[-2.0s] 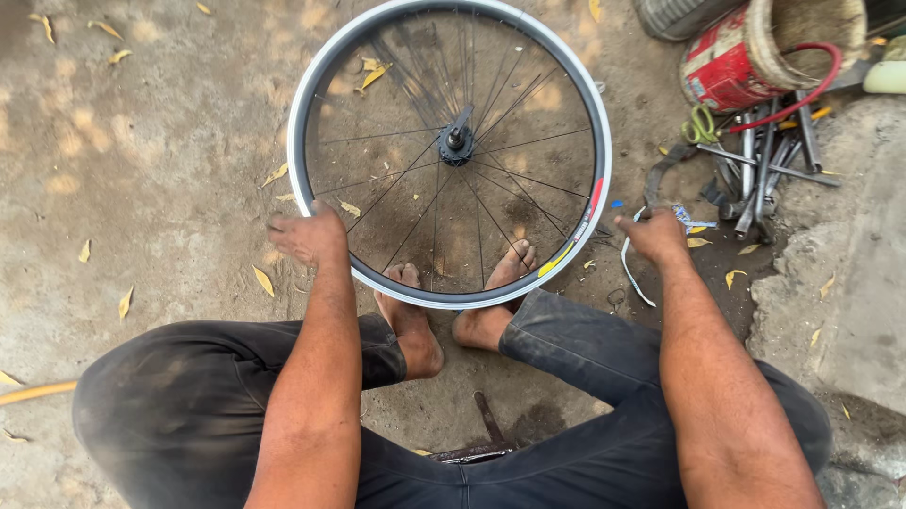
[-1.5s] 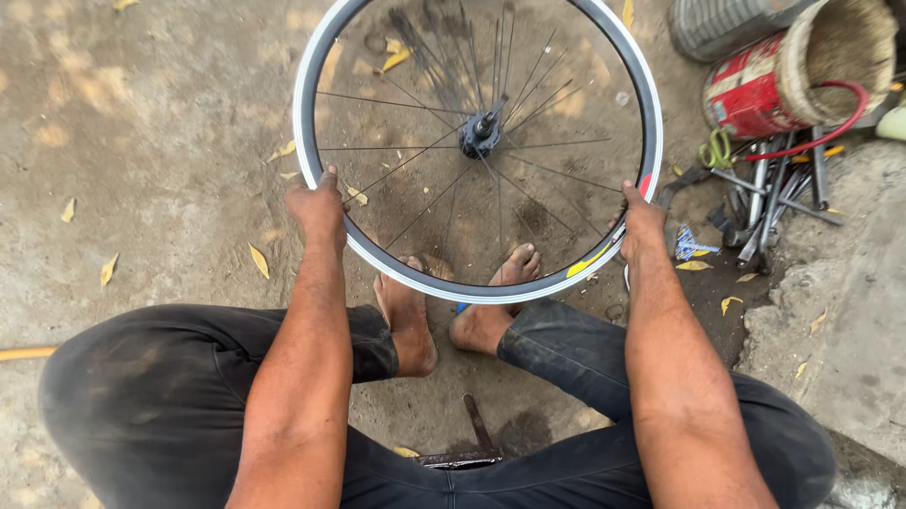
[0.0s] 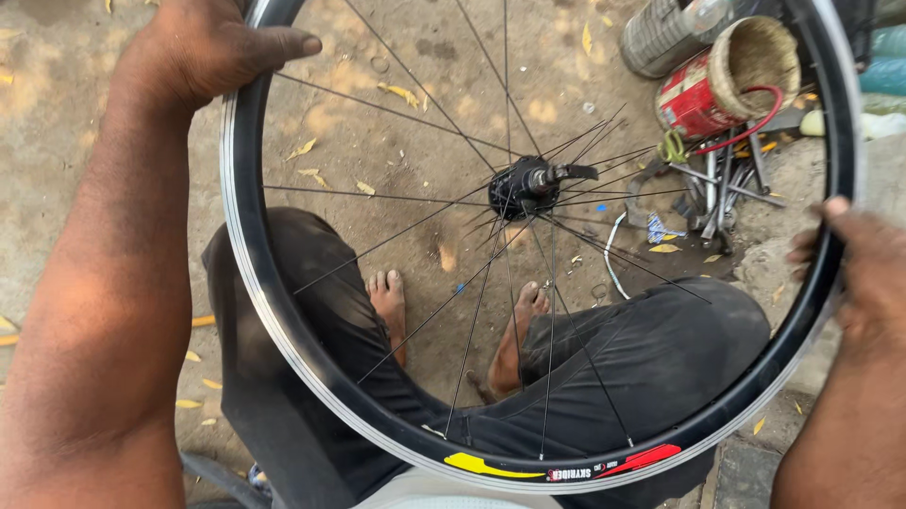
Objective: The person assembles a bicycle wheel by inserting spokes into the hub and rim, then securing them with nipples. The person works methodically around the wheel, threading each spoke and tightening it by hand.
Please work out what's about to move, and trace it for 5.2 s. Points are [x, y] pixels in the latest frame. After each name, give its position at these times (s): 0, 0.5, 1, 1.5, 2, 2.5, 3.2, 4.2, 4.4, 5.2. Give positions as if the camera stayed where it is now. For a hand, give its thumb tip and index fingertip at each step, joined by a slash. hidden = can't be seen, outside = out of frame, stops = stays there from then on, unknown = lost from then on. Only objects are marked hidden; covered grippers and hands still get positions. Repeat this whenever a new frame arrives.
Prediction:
black and silver bicycle wheel: [521, 189] [513, 187] [520, 171] [528, 172] [515, 181] [514, 178] [522, 181] [515, 187] [512, 191] [494, 191]
left hand: [311, 43]/[285, 26] [359, 88]/[349, 31] [510, 264]/[475, 239] [527, 287]/[506, 268] [517, 284]/[510, 289] [518, 284]/[512, 293] [515, 284]/[505, 289] [516, 298]/[504, 285] [510, 260]/[516, 275] [461, 269]/[476, 269]
right hand: [840, 197]/[819, 207] [845, 134]/[829, 147] [859, 158]/[865, 159] [578, 250]/[588, 190] [569, 246]/[595, 199] [559, 247]/[577, 220] [559, 285]/[559, 273] [513, 323]/[505, 334] [513, 317]/[532, 318] [527, 273]/[500, 277]

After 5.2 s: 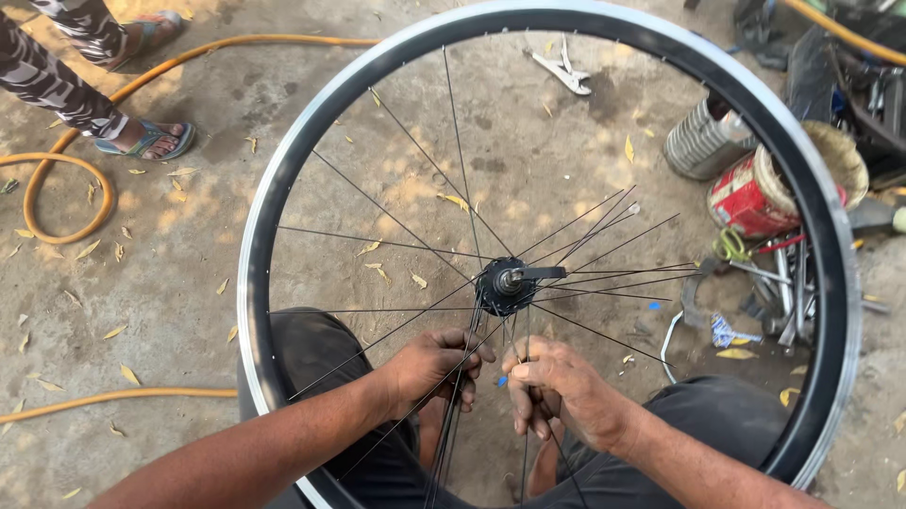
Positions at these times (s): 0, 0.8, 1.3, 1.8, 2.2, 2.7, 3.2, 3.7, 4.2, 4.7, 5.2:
black and silver bicycle wheel: [505, 287] [507, 282] [496, 270] [529, 278] [506, 277] [498, 275] [502, 279] [511, 285] [509, 281] [498, 279] [501, 279]
left hand: [473, 355]/[488, 357] [426, 330]/[428, 325] [439, 333]/[449, 285] [475, 357]/[496, 332] [491, 303]/[509, 330] [504, 309]/[517, 320] [511, 304]/[518, 329] [524, 309]/[530, 329] [524, 313]/[528, 329] [518, 314]/[514, 331] [524, 313]/[518, 328]
right hand: [521, 364]/[502, 366] [515, 364]/[517, 378] [490, 363]/[517, 363] [574, 333]/[590, 310] [563, 303]/[567, 272] [588, 306]/[604, 289] [550, 365]/[555, 355] [551, 292]/[539, 294] [536, 292]/[533, 288] [602, 255]/[604, 247] [663, 331]/[671, 323]

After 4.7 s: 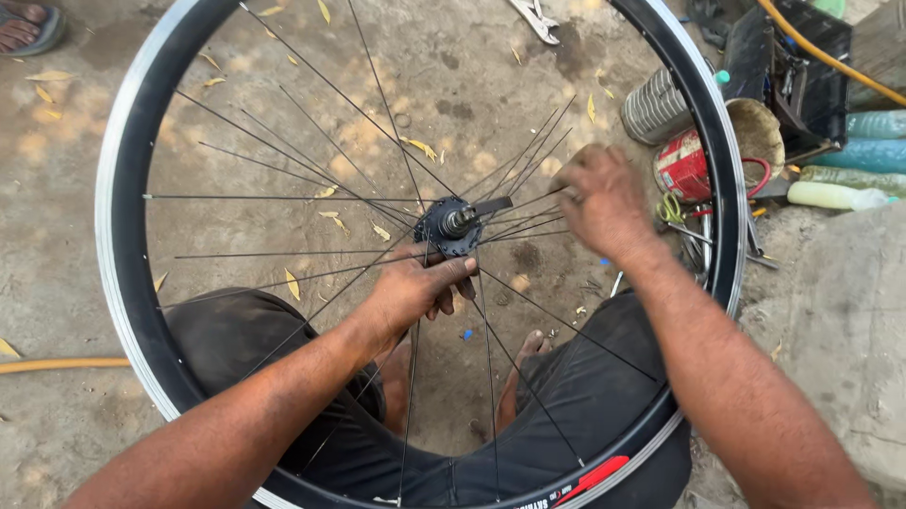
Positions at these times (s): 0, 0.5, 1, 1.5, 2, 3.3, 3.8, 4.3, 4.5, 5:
black and silver bicycle wheel: [450, 228] [451, 227] [459, 232] [458, 242] [484, 226] [457, 235] [454, 211] [408, 229] [427, 244] [438, 239]
left hand: [472, 264]/[468, 282] [478, 262]/[473, 279] [477, 263]/[467, 296] [568, 352]/[558, 296] [585, 398]/[550, 350] [595, 372]/[608, 361] [595, 411]/[611, 402] [532, 399]/[586, 383] [547, 386]/[585, 374] [579, 387]/[576, 357]
right hand: [558, 198]/[560, 189] [618, 274]/[627, 265] [601, 310]/[621, 304] [603, 309]/[609, 280] [763, 288]/[758, 295] [719, 266]/[731, 234] [728, 242]/[725, 243] [709, 302]/[708, 307] [630, 377]/[633, 380] [572, 448]/[582, 442]

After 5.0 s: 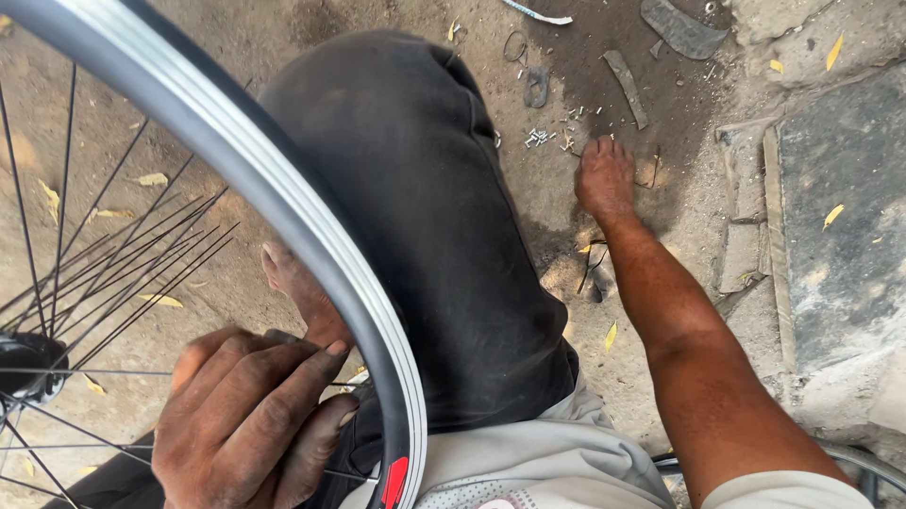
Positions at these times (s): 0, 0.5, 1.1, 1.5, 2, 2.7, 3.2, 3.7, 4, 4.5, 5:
black and silver bicycle wheel: [25, 370] [24, 354] outside outside stops
left hand: [363, 392]/[330, 350] [315, 380]/[290, 337] [301, 456]/[267, 453] outside outside outside outside outside outside outside outside
right hand: [584, 168]/[592, 155] [531, 84]/[537, 72] [559, 7]/outside unknown

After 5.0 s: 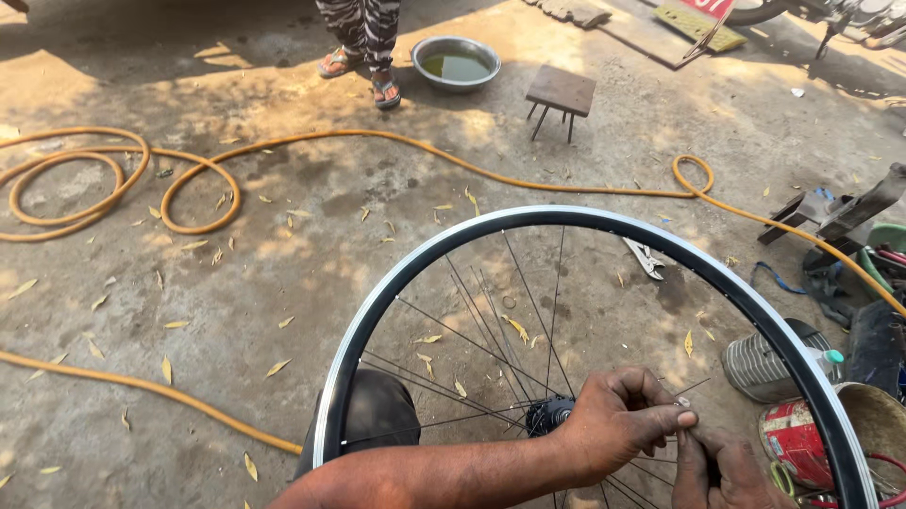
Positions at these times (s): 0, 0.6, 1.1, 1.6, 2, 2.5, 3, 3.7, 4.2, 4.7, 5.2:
loose black spoke: hidden hidden [734, 451] [747, 444] [748, 451] [739, 442] [730, 438] [733, 442] [648, 365] stops
small silver spoke nipple: [684, 402] hidden hidden [689, 388] hidden hidden hidden hidden hidden hidden [609, 276]
left hand: [687, 413]/[670, 414] [681, 395]/[694, 387] [673, 383]/[670, 388] [677, 394]/[691, 389] [682, 393]/[684, 395] [680, 396]/[681, 395] [680, 395]/[666, 398] [689, 404]/[678, 404] [608, 281]/[589, 298] [611, 284]/[618, 290] [612, 283]/[623, 285]
right hand: [685, 430]/[694, 420] [692, 409]/[693, 413] [683, 400]/[695, 406] [694, 405]/[700, 424] [689, 417]/[683, 420] [682, 413]/[673, 415] [681, 414]/[668, 410] [681, 416]/[668, 411] [665, 419]/[668, 380] [671, 403]/[667, 399] [668, 410]/[667, 400]

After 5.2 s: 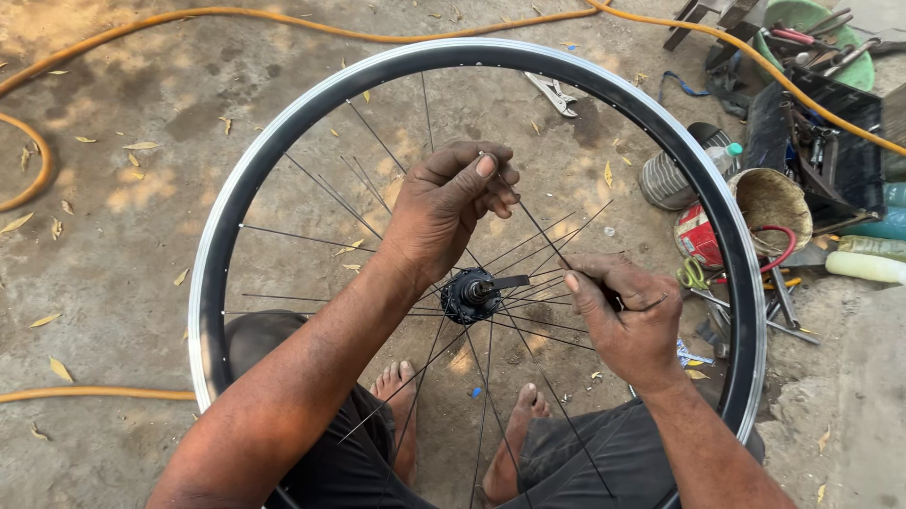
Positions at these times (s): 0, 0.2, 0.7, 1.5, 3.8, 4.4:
black and silver bicycle wheel: [470, 296] [470, 296] [470, 296] [470, 296] [461, 249] [444, 248]
loose black spoke: [552, 245] [551, 240] [572, 228] [558, 242] hidden outside
left hand: [486, 163]/[502, 160] [487, 159]/[499, 159] [486, 155]/[500, 155] [485, 157]/[500, 152] [607, 414]/[613, 388] [617, 447]/[596, 417]
right hand: [576, 280]/[574, 269] [578, 274]/[569, 267] [590, 256]/[592, 243] [582, 269]/[577, 266] [684, 288]/[680, 301] outside

